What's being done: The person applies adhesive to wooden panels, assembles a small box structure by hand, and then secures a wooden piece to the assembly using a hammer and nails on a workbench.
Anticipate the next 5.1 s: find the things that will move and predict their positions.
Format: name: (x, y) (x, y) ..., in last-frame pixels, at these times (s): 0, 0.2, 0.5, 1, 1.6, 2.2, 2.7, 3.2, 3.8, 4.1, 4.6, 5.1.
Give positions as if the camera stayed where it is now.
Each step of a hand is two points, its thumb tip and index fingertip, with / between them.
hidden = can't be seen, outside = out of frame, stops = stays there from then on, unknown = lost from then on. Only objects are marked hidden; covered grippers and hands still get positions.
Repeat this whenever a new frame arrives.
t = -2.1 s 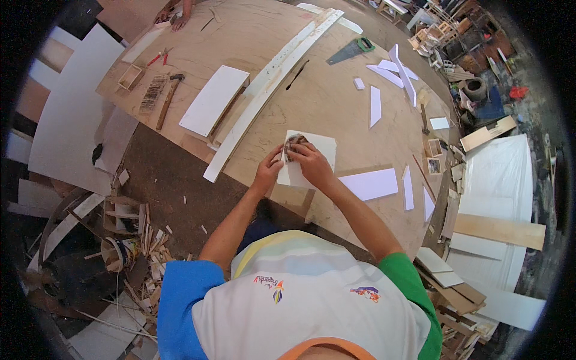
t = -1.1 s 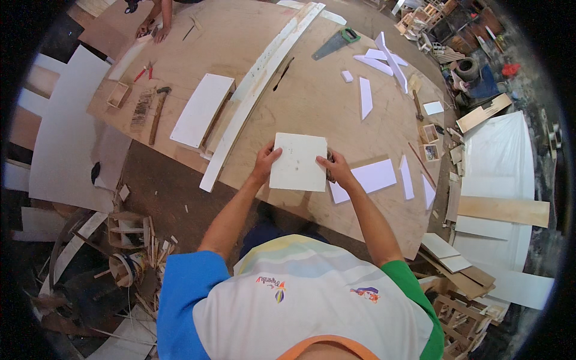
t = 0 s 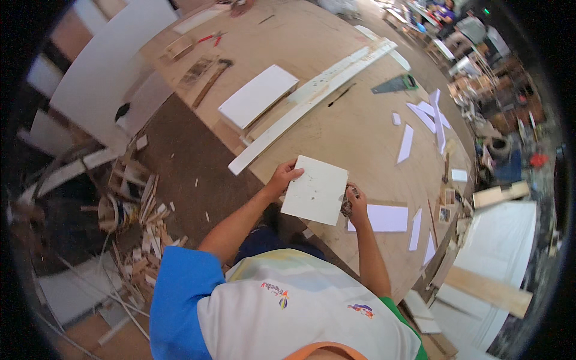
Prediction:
white-topped wooden box assembly: (315, 190) (286, 202) (233, 202) (170, 168) (162, 117) (179, 68) (188, 59) (197, 60) (201, 62) (199, 61) stops
crumpled brown sandpaper: (347, 203) (327, 205) (297, 209) (209, 161) (202, 122) (191, 85) hidden hidden hidden (222, 92) (204, 52) (216, 58)
left hand: (302, 171)/(308, 166) (264, 187)/(268, 180) (207, 199)/(210, 192) (149, 171)/(153, 167) (145, 117)/(149, 116) (166, 59)/(172, 63) (185, 41)/(191, 44) (195, 43)/(198, 48) stops
right hand: (347, 189)/(342, 186) (327, 189)/(321, 189) (293, 193)/(291, 195) (203, 150)/(204, 146) (195, 117)/(196, 118) (185, 87)/(194, 78) (195, 72)/(207, 67) (202, 72)/(214, 66) (208, 76)/(221, 68) (214, 91)/(228, 88) (202, 51)/(204, 46) (185, 55)/(186, 51)

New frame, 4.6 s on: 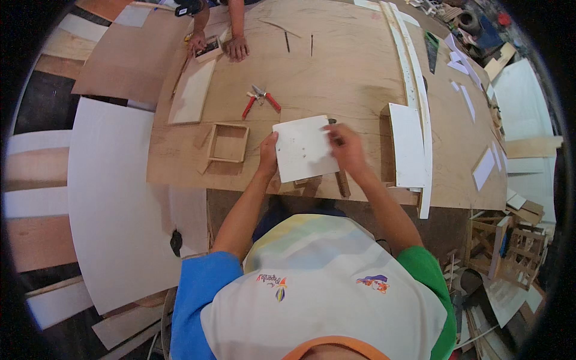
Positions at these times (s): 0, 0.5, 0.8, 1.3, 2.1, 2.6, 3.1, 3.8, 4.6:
wooden-handled hammer: (339, 171) (339, 171) (339, 171) (339, 171) (355, 153) (320, 168) (302, 173) (307, 168) (386, 142)
crumpled brown sandpaper: (335, 140) (340, 138) (343, 138) (352, 155) (347, 174) (327, 212) (314, 216) (325, 216) (367, 169)
left hand: (275, 133)/(285, 135) (279, 134)/(289, 137) (279, 135)/(286, 134) (275, 144)/(273, 136) (278, 140)/(286, 138) (276, 128)/(286, 131) (276, 128)/(289, 131) (277, 128)/(290, 132) (270, 127)/(283, 130)
right hand: (330, 141)/(325, 132) (294, 158)/(285, 150) (347, 126)/(344, 124) (336, 171)/(346, 157) (352, 164)/(350, 160) (338, 198)/(332, 190) (327, 202)/(325, 198) (335, 192)/(333, 163) (373, 154)/(380, 142)

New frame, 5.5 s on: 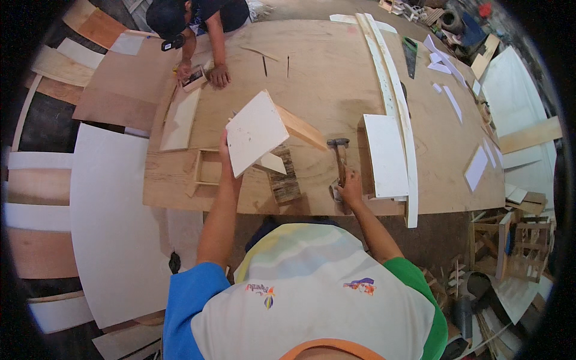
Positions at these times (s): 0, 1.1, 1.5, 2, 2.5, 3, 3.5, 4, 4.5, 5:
white-topped wooden box assembly: (259, 133) (268, 159) (269, 166) (270, 166) (287, 165) stops
wooden-handled hammer: (342, 171) (319, 166) (319, 166) (319, 166) (319, 166) (319, 166) (328, 171) (330, 164) (268, 182) (259, 185)
crumpled brown sandpaper: (337, 190) (309, 176) (309, 176) (309, 176) (309, 176) (309, 176) (324, 171) (335, 171) stops
left hand: (225, 130)/(242, 122) (233, 145)/(250, 143) (238, 152)/(252, 152) (239, 151)/(253, 151) (255, 147)/(268, 152) (256, 157)/(257, 148) (258, 159)/(260, 153) (259, 158)/(263, 154) (254, 154)/(263, 153) (256, 150)/(268, 150)
right hand: (336, 187)/(346, 172) (314, 162)/(315, 147) (297, 145)/(292, 144) (291, 143)/(286, 155) (310, 143)/(303, 153) (339, 177)/(345, 167) (335, 176)/(341, 171) (346, 173)/(356, 162) (313, 199)/(317, 176) (298, 202)/(297, 179)

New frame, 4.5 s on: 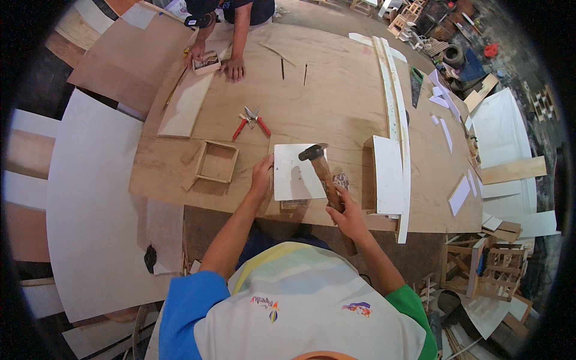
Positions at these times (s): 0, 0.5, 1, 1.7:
white-topped wooden box assembly: (300, 172) (303, 171) (297, 171) (339, 146)
wooden-handled hammer: (330, 192) (309, 192) (362, 194) (358, 202)
left hand: (272, 157)/(279, 157) (273, 153)/(283, 155) (274, 151)/(281, 159) (320, 127)/(334, 128)
right hand: (330, 210)/(336, 188) (315, 211)/(318, 188) (349, 198)/(356, 190) (380, 198)/(393, 186)

